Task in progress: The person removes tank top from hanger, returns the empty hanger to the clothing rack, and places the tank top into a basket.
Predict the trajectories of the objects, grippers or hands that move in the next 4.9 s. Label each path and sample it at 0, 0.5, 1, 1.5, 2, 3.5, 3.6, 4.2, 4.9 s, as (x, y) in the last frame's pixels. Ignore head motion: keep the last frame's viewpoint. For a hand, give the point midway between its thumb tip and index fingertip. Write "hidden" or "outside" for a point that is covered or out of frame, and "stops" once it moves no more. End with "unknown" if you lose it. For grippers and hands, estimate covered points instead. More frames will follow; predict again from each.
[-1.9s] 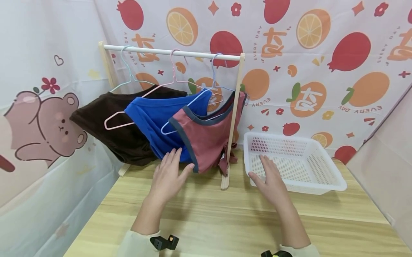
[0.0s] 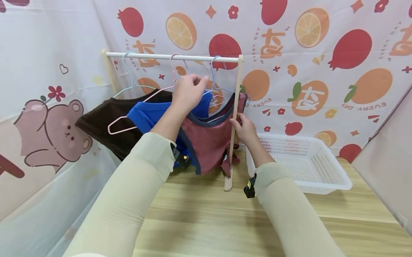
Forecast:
pink tank top with gray trim: (209, 141) (211, 141) (210, 137) (208, 136) (202, 141) (194, 161) (196, 162) (195, 165) (199, 163)
periwinkle blue wire hanger: (210, 103) (211, 102) (209, 96) (202, 95) (193, 102) (181, 134) (186, 135) (195, 145) (196, 143)
left hand: (196, 79) (202, 89) (198, 83) (190, 80) (182, 91) (164, 129) (169, 131) (183, 139) (181, 137)
right hand: (222, 116) (221, 117) (221, 115) (221, 117) (221, 115) (230, 120) (228, 123) (222, 140) (235, 142)

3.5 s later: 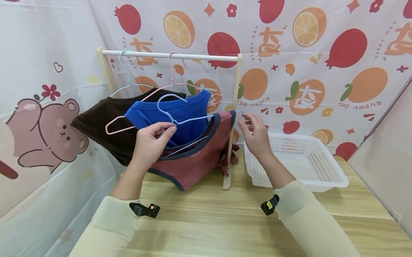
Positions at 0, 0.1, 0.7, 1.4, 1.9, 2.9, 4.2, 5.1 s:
pink tank top with gray trim: (194, 161) (196, 161) (195, 165) (199, 162) (202, 161) (204, 160) (209, 163) (206, 165)
periwinkle blue wire hanger: (181, 133) (185, 135) (195, 145) (196, 143) (195, 142) (196, 140) (203, 139) (213, 134)
left hand: (163, 128) (169, 131) (182, 138) (180, 137) (179, 136) (179, 133) (186, 133) (192, 131)
right hand: (230, 118) (228, 122) (222, 139) (235, 141) (243, 140) (248, 136) (231, 146) (191, 159)

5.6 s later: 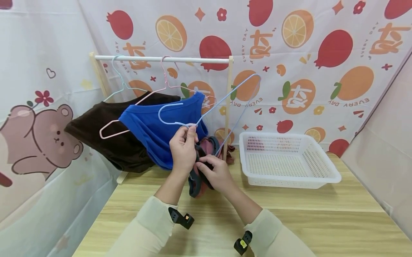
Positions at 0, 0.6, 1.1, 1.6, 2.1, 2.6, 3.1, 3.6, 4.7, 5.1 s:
pink tank top with gray trim: (202, 167) (202, 167) (204, 169) (206, 171) stops
periwinkle blue wire hanger: (205, 131) (203, 125) (201, 122) (184, 104) (180, 112) (180, 114) (193, 99) (209, 88) (204, 101) (204, 100)
left hand: (185, 126) (179, 122) (175, 119) (158, 107) (153, 109) (160, 106) (181, 87) (194, 77) (193, 89) (200, 106)
right hand: (185, 164) (191, 165) (195, 165) (198, 167) (203, 168) (203, 171) (203, 173) (201, 177) (204, 174) (208, 164)

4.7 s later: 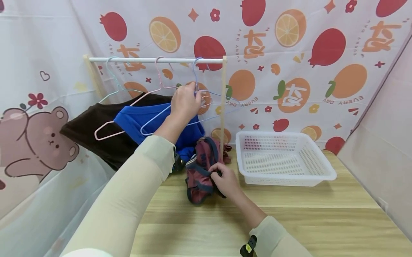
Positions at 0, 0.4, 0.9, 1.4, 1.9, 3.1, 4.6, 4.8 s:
pink tank top with gray trim: (204, 172) (204, 171) (208, 163) (210, 159) (212, 158) (212, 158) (216, 159) (213, 156)
left hand: (187, 89) (194, 106) (194, 162) (200, 158) (197, 140) (199, 133) (220, 140) (208, 132)
right hand: (200, 173) (204, 164) (205, 148) (202, 145) (206, 152) (210, 160) (201, 152) (205, 143)

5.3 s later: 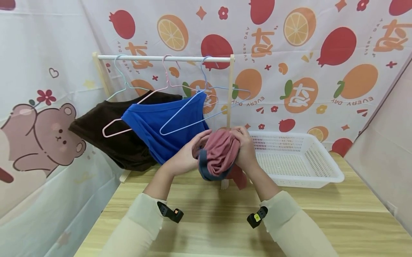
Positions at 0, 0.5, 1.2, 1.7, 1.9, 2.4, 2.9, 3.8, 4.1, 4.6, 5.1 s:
pink tank top with gray trim: (220, 154) (209, 182) (224, 175) (227, 169) (229, 170) (229, 164) (241, 152) (265, 135) (263, 144) (259, 152) (259, 154)
left hand: (199, 143) (208, 135) (215, 158) (225, 163) (226, 163) (223, 160) (231, 141) (250, 135) (249, 151) (251, 162) (253, 165)
right hand: (215, 138) (198, 158) (211, 148) (216, 143) (218, 142) (223, 144) (236, 139) (255, 131) (254, 138) (247, 149) (252, 153)

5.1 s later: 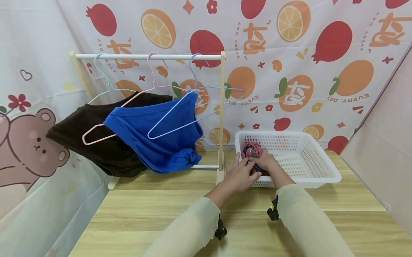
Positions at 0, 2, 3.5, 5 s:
left hand: (248, 168) (246, 174) (200, 141) (142, 82)
right hand: (247, 154) (245, 166) (208, 115) (207, 116)

